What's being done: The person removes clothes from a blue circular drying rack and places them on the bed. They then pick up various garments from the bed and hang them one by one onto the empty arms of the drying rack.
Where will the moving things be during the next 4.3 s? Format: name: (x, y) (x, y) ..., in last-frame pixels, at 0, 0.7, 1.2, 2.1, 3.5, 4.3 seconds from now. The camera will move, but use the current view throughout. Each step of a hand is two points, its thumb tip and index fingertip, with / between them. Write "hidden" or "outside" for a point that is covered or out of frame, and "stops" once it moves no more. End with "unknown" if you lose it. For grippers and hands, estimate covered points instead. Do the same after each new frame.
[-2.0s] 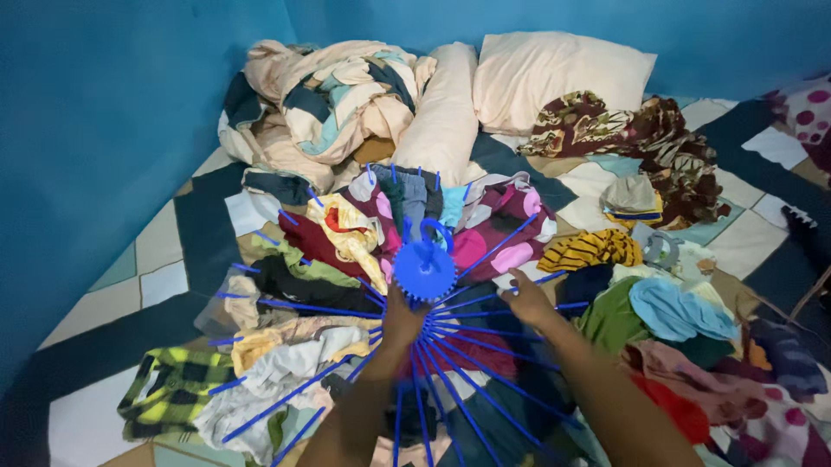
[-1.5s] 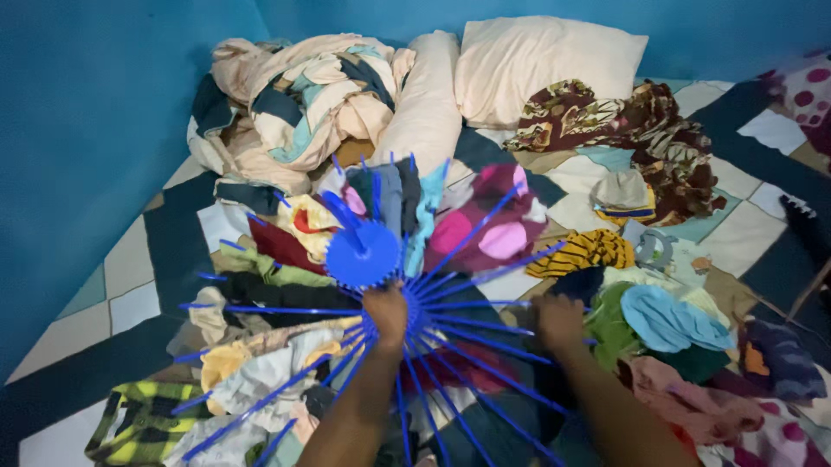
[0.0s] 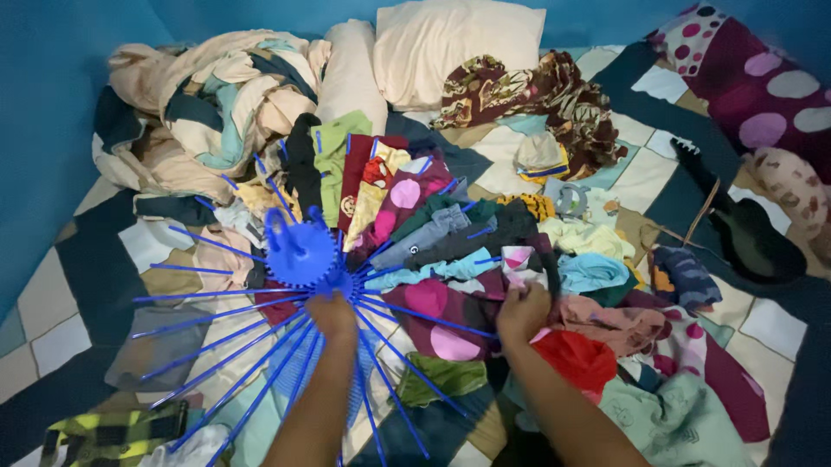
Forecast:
blue circular drying rack: (327, 284) (333, 292) stops
purple polka-dot cloth: (454, 311) (471, 325) (464, 328) (470, 323) (533, 281) (585, 279)
left hand: (335, 288)/(320, 295) (462, 305)/(464, 297) (460, 309)/(465, 306) (459, 308)/(465, 305) (450, 262)/(447, 261) (443, 318)/(441, 272)
right hand: (517, 288)/(519, 285) (504, 320)/(499, 308) (490, 311)/(494, 315) (488, 328)/(494, 298) (600, 256)/(601, 256) (499, 313)/(480, 293)

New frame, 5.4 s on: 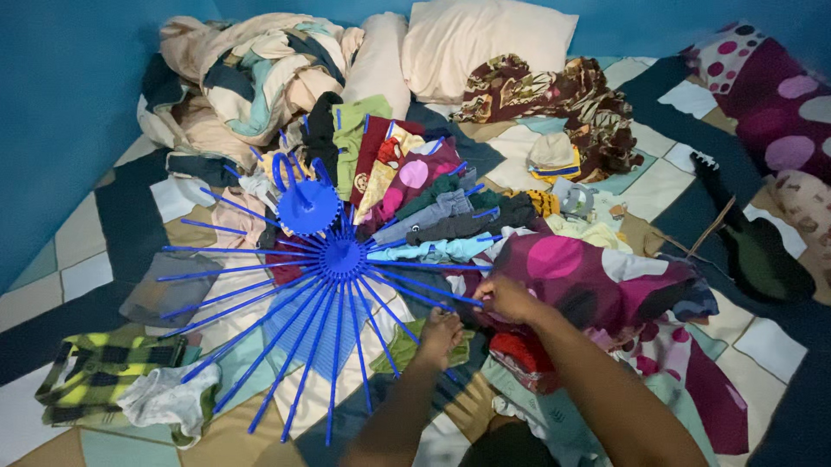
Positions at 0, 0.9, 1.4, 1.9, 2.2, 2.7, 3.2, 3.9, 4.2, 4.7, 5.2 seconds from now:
blue circular drying rack: (340, 256) (338, 251) (331, 255) (324, 246) (324, 246) (324, 246) (331, 248) (332, 253) (332, 249) (332, 249) (343, 248)
light blue garment: (439, 250) (439, 250) (439, 250) (438, 246) (429, 245) (423, 233) (445, 232) (466, 214) (482, 204) (492, 197) (617, 218)
left hand: (459, 313)/(452, 308) (476, 333)/(476, 325) (437, 293)/(431, 285) (426, 283)/(424, 274) (403, 257)/(399, 246) (379, 244)/(372, 233) (362, 224)/(362, 230) (430, 246)/(431, 239) (466, 224)/(471, 223) (472, 215)/(474, 203) (436, 253)/(427, 235)
right hand: (478, 311)/(477, 305) (517, 303)/(511, 296) (518, 267)/(519, 261) (496, 251)/(512, 242) (478, 254)/(487, 242) (476, 243)/(474, 232) (531, 226)/(534, 216) (569, 203)/(569, 194) (570, 209)/(576, 196) (595, 195)/(594, 190) (731, 224)/(755, 213)

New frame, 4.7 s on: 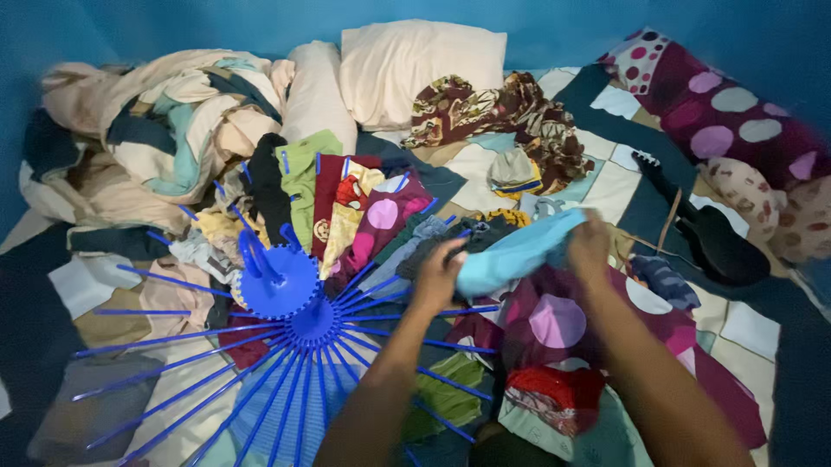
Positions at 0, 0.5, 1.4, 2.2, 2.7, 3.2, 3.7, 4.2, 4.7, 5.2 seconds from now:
blue circular drying rack: (310, 320) (321, 316) (313, 324) (310, 329) (314, 326) (313, 324) (316, 328) (307, 328) (299, 322) (246, 295)
light blue garment: (519, 253) (627, 248) (596, 264) stops
dark gray garment: (454, 244) (454, 244) (445, 267) (554, 261) (530, 276) stops
blue-gray garment with logo: (409, 252) (409, 252) (409, 252) (409, 252) (423, 275) (419, 280) (554, 231) (530, 241) (510, 222) (510, 222)
dark green garment: (400, 239) (400, 239) (400, 239) (400, 239) (400, 239) (400, 239) (400, 239) (400, 239) (407, 246) (395, 280)
black garment: (270, 184) (270, 184) (270, 184) (270, 184) (270, 184) (270, 184) (270, 184) (270, 184) (256, 170) (273, 155)
pale orange garment: (221, 228) (221, 228) (221, 228) (221, 228) (221, 228) (221, 228) (221, 228) (221, 228) (206, 233) (202, 152)
white printed garment: (200, 254) (200, 254) (200, 254) (200, 254) (200, 254) (200, 254) (200, 254) (200, 254) (200, 252) (176, 168)
left hand: (462, 258)/(461, 244) (420, 298)/(406, 280) (392, 294)/(387, 289) (394, 294)/(391, 293) (401, 306)/(388, 296) (397, 308)/(394, 279) (396, 300)/(386, 289) (327, 293)/(270, 316) (315, 261)/(302, 258) (285, 232)/(251, 227)
right hand: (578, 219)/(575, 213) (709, 233)/(726, 219) (444, 262)/(452, 269) (626, 195)/(623, 200) (451, 265)/(460, 239) (440, 277)/(444, 268) (642, 190)/(646, 186) (564, 203)/(594, 186) (441, 320)/(437, 291) (377, 357)/(387, 345)

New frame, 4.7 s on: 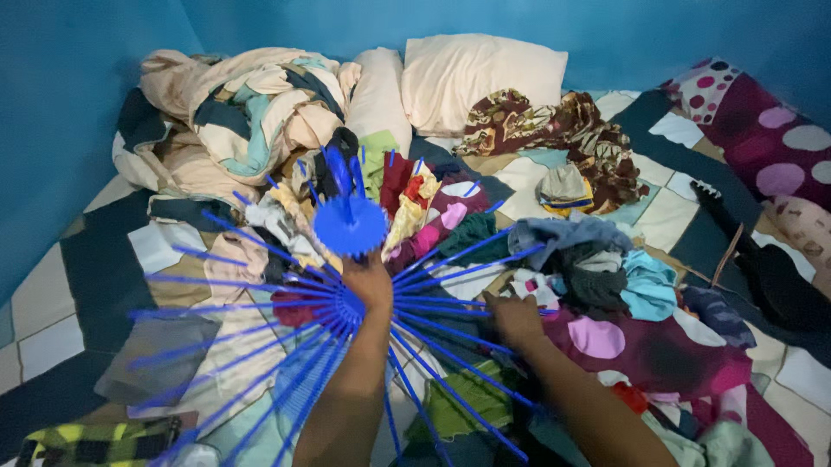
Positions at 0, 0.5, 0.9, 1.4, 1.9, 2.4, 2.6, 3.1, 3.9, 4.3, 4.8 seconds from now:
blue circular drying rack: (353, 304) (312, 271) (299, 297) (310, 276) (317, 298) (318, 296) (321, 292) (319, 297) (320, 299) (316, 293) (317, 303)
dark green garment: (470, 240) (459, 270) (460, 275) (461, 269) (461, 283) (472, 283) (533, 269) (527, 244) (538, 240) stops
purple polka-dot cloth: (441, 221) (442, 226) (437, 250) (443, 232) (440, 250) (442, 246) (443, 248) (439, 256) (446, 255) (431, 252) (491, 226)
yellow garment with red patch: (410, 208) (414, 206) (401, 233) (413, 220) (414, 233) (406, 226) (408, 224) (409, 210) stops
maroon garment: (393, 182) (404, 183) (392, 210) (403, 198) (402, 210) (393, 205) (397, 202) (401, 189) stops
light green garment: (374, 162) (389, 159) (375, 188) (384, 178) stops
black garment: (338, 158) (357, 145) (345, 181) (355, 175) (355, 191) stops
pale orange garment: (293, 208) (304, 135) (303, 178) (305, 159) (310, 182) stops
white printed garment: (279, 227) (274, 150) (276, 190) (283, 186) (290, 182) (294, 183) (295, 186) (296, 194) stops
left hand: (374, 248)/(362, 245) (354, 218)/(326, 209) (331, 237)/(311, 244) (341, 233)/(324, 237) (348, 262)/(333, 254) (345, 254)/(305, 254) (349, 262)/(323, 281) (407, 300)/(393, 295) (394, 298)/(382, 295) (345, 262)/(309, 284) (325, 280)/(312, 281)
right hand: (486, 321)/(484, 293) (422, 348)/(433, 338) (424, 321)/(431, 304) (485, 283)/(512, 261) (461, 305)/(472, 287) (528, 276)/(533, 269) (584, 250)/(596, 243) (552, 246)/(566, 221) (481, 257)/(489, 259) (451, 272)/(453, 269) (574, 204)/(575, 201)

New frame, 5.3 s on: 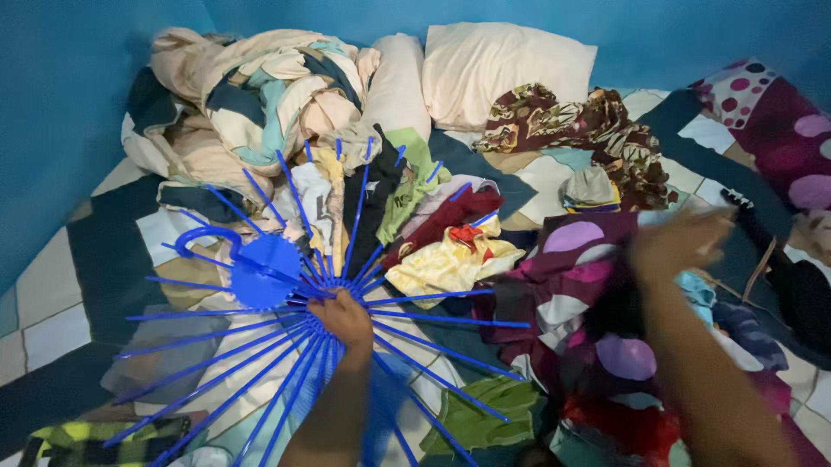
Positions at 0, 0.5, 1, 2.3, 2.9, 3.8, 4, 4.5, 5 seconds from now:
blue circular drying rack: (327, 306) (329, 308) (328, 308) (326, 310) (331, 312) (269, 221) (273, 222) (291, 321) (282, 352)
purple polka-dot cloth: (571, 266) (599, 239) (599, 239) (599, 239) (599, 239) (583, 305) (461, 424) outside outside
yellow garment with red patch: (452, 259) (448, 265) (454, 257) (534, 204) stops
maroon garment: (448, 218) (448, 218) (448, 218) (413, 246) (562, 174) (617, 224) stops
light green garment: (408, 182) (408, 182) (408, 182) (408, 182) (408, 182) (434, 253) (428, 292) (405, 344) (387, 365)
black garment: (370, 195) (370, 195) (370, 195) (370, 195) (370, 195) (438, 219) (433, 270) (415, 334) outside
pale orange garment: (332, 195) (332, 195) (332, 195) (332, 195) (332, 195) (400, 179) (418, 215) (408, 281) (404, 304)
white printed garment: (308, 201) (308, 201) (308, 201) (308, 201) (308, 201) (380, 158) (404, 180) (389, 259) (386, 284)
small beige garment: (355, 147) (355, 147) (355, 147) (355, 147) (355, 147) (475, 187) (492, 256) (475, 303) (501, 382)
left hand: (339, 291)/(331, 287) (347, 299)/(352, 304) (347, 304)/(343, 297) (346, 299)/(341, 296) (354, 298)/(341, 298) (284, 213)/(279, 207) (273, 225)/(268, 205) (308, 279)/(279, 277) (456, 393)/(453, 373)
right hand: (658, 226)/(700, 209) (501, 227)/(505, 225) (515, 208)/(516, 209) (460, 216)/(465, 210) (622, 150)/(633, 149) (482, 281)/(496, 256) (491, 301)/(481, 292) (466, 333)/(462, 325) (472, 367)/(472, 366)

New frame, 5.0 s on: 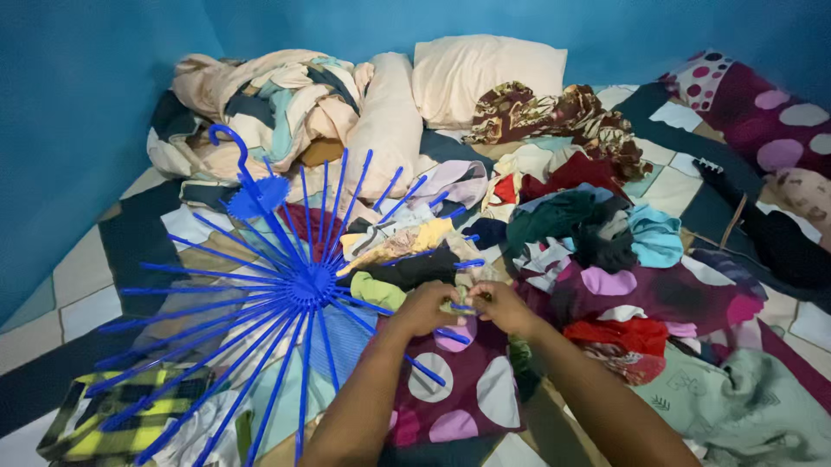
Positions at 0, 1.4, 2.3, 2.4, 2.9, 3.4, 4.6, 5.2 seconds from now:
light green garment: (396, 296) (476, 284) (576, 258) (603, 261) (569, 277) stops
black garment: (415, 267) (415, 267) (415, 267) (415, 267) (421, 274) (433, 260) (568, 238) (588, 234)
left hand: (455, 314)/(452, 298) (427, 292)/(429, 281) (449, 268)/(447, 262) (443, 276)/(440, 275) (451, 278)/(442, 257) (480, 263)/(477, 255) (494, 251)/(492, 235) (431, 273)/(421, 266)
right hand: (468, 301)/(468, 302) (549, 249)/(545, 256) (622, 246)/(620, 238) (661, 235)/(652, 231) (480, 272)/(475, 257) (475, 274)/(487, 238) (627, 219)/(631, 207) (536, 250)/(533, 220)

